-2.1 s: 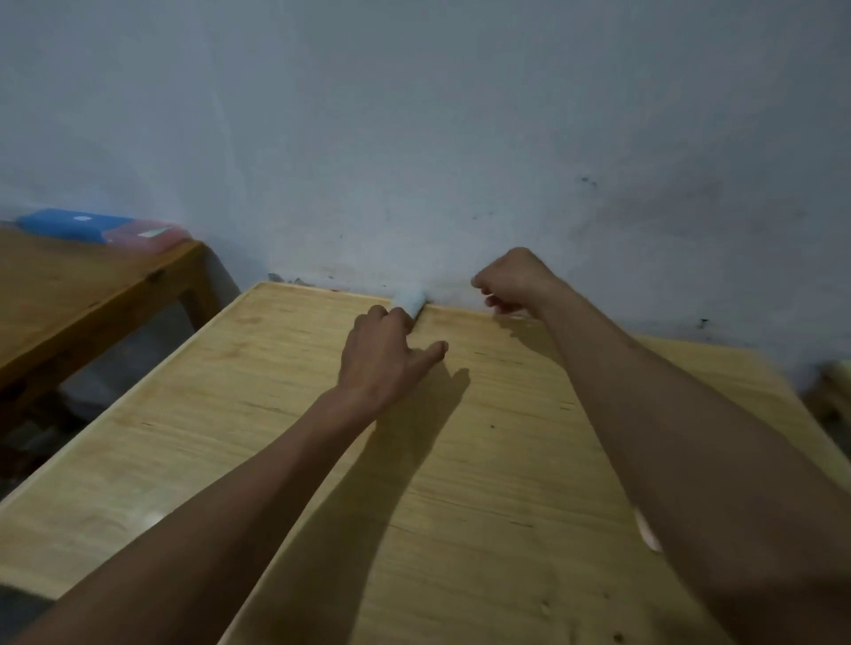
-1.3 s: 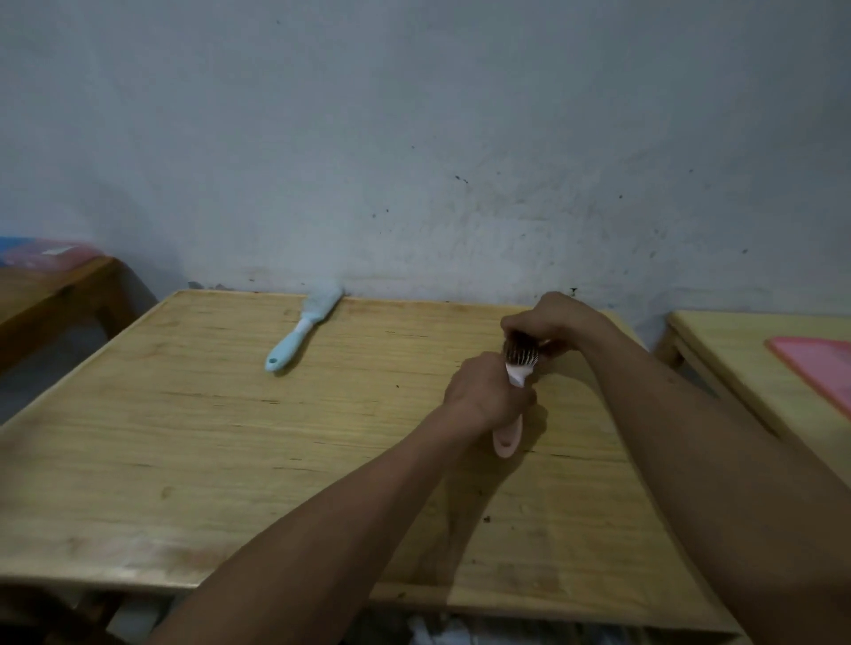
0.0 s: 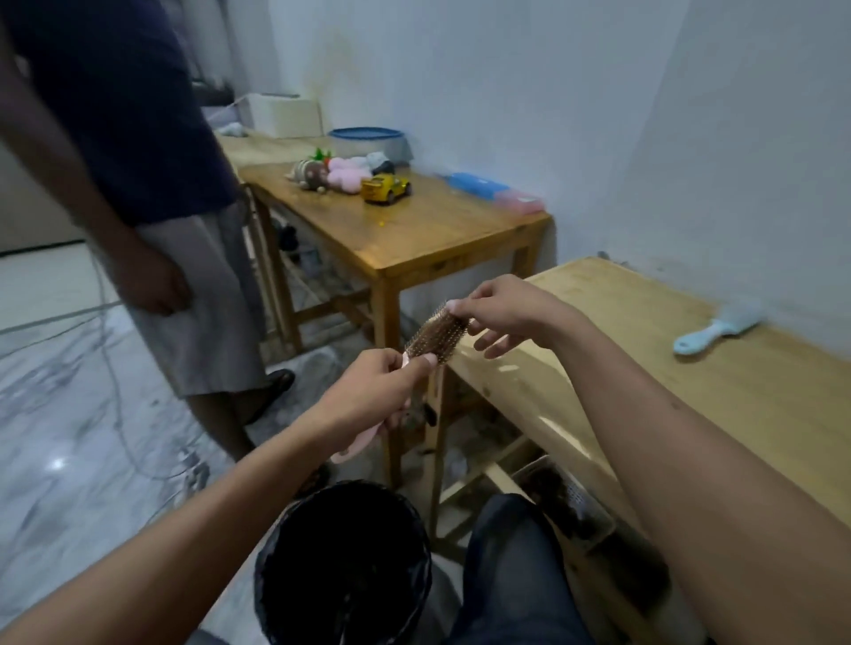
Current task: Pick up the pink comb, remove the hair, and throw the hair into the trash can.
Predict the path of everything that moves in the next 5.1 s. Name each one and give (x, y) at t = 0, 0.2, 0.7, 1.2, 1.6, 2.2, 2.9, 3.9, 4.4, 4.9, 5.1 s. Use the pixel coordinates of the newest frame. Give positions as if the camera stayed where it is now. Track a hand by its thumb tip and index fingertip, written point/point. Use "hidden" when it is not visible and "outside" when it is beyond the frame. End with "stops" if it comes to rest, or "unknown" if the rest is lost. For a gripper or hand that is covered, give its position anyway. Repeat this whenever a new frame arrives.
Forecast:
pink comb: (407, 362) (359, 392) (287, 519) (272, 554) (273, 545) (265, 535) (278, 529) (243, 533) (241, 525) (245, 521) (257, 520)
clump of brown hair: (436, 336) (387, 365) (315, 488) (306, 519) (307, 512) (308, 511) (320, 506) (289, 507) (298, 504) (291, 506) (303, 506)
left hand: (432, 351)/(422, 377) (383, 383)/(373, 408) (311, 513)/(286, 548) (287, 544)/(260, 576) (292, 536)/(263, 556) (280, 533)/(251, 549) (295, 527)/(265, 541) (270, 527)/(231, 565) (259, 510)/(233, 550) (254, 522)/(240, 552) (262, 521)/(252, 540)
right hand: (449, 302)/(462, 315) (400, 336)/(411, 344) (342, 473)/(350, 472) (360, 492)/(356, 506) (332, 483)/(340, 490) (357, 474)/(371, 495) (376, 458)/(383, 465) (363, 465)/(367, 477) (354, 500)/(358, 504) (331, 489)/(328, 464) (312, 485)/(319, 489)

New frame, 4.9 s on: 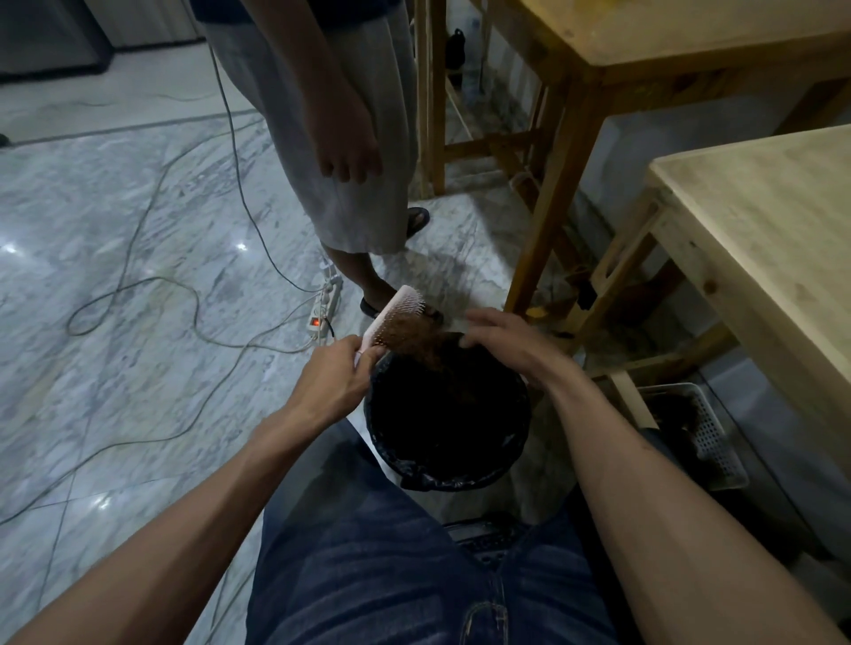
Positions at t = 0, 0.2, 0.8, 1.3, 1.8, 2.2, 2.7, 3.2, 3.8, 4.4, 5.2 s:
pink comb: (371, 338) (382, 341) (364, 333) (365, 329) (390, 337) (371, 324) (373, 319) (389, 332) (402, 332) (406, 330) (391, 310)
clump of brown hair: (416, 340) (427, 345) (416, 343) (420, 351) (431, 362) (416, 360) (431, 357) (426, 367) (435, 370) (442, 362) (437, 377)
left hand: (380, 342)/(364, 364) (387, 344)/(375, 358) (368, 342)/(354, 356) (365, 336)/(351, 353) (397, 342)/(385, 343) (375, 330)/(362, 338) (382, 324)/(368, 330) (388, 343)/(386, 340) (400, 342)/(395, 337) (397, 339)/(400, 329) (387, 323)/(387, 315)
right hand: (459, 339)/(458, 312) (440, 327)/(446, 334) (505, 343)/(495, 343) (475, 337)/(477, 347) (444, 329)/(446, 334) (476, 341)/(473, 351) (486, 335)/(487, 344) (443, 336)/(446, 335) (446, 334)/(445, 338) (449, 302)/(454, 321) (444, 351)/(445, 331)

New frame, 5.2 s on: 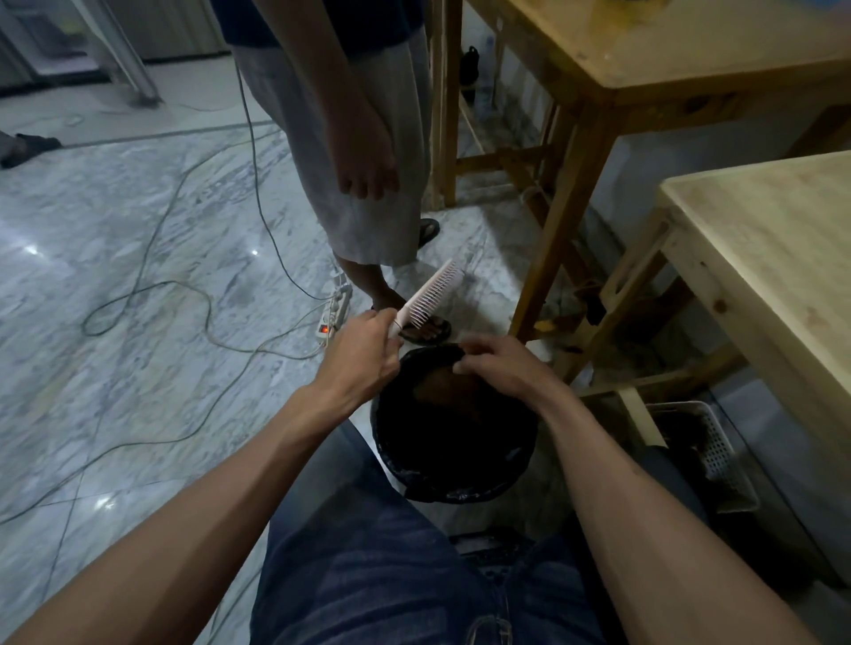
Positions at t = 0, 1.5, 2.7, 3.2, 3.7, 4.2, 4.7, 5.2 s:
pink comb: (402, 321) (404, 328) (407, 321) (401, 306) (408, 322) (435, 322) (493, 268) (817, 195)
clump of brown hair: (445, 388) (434, 428) (434, 428) (434, 428) (434, 428) (434, 428) hidden hidden
left hand: (397, 333)/(398, 325) (400, 342)/(397, 333) (399, 331)/(399, 318) (393, 318)/(394, 306) (401, 332)/(400, 317) (433, 335)/(423, 336) (489, 297)/(483, 284) (791, 233)/(794, 191)
right hand: (453, 362)/(453, 342) (446, 307)/(444, 326) (471, 379)/(492, 367) (495, 373)/(487, 371) (471, 344)/(467, 315) (479, 282)/(483, 283) (558, 212)/(552, 226) outside

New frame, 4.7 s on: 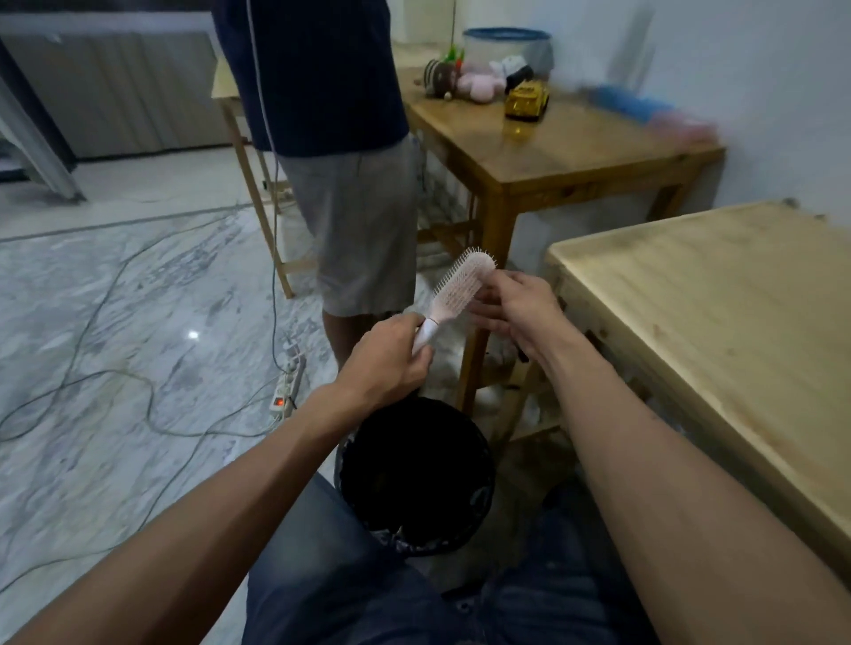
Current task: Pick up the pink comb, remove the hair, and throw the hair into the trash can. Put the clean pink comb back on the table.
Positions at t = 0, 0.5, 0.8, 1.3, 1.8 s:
pink comb: (433, 319) (636, 250) (807, 271) outside outside
left hand: (432, 342)/(427, 333) (623, 275)/(622, 248) (784, 293)/(773, 280) outside outside
right hand: (479, 272)/(476, 283) (714, 200)/(701, 218) outside outside outside

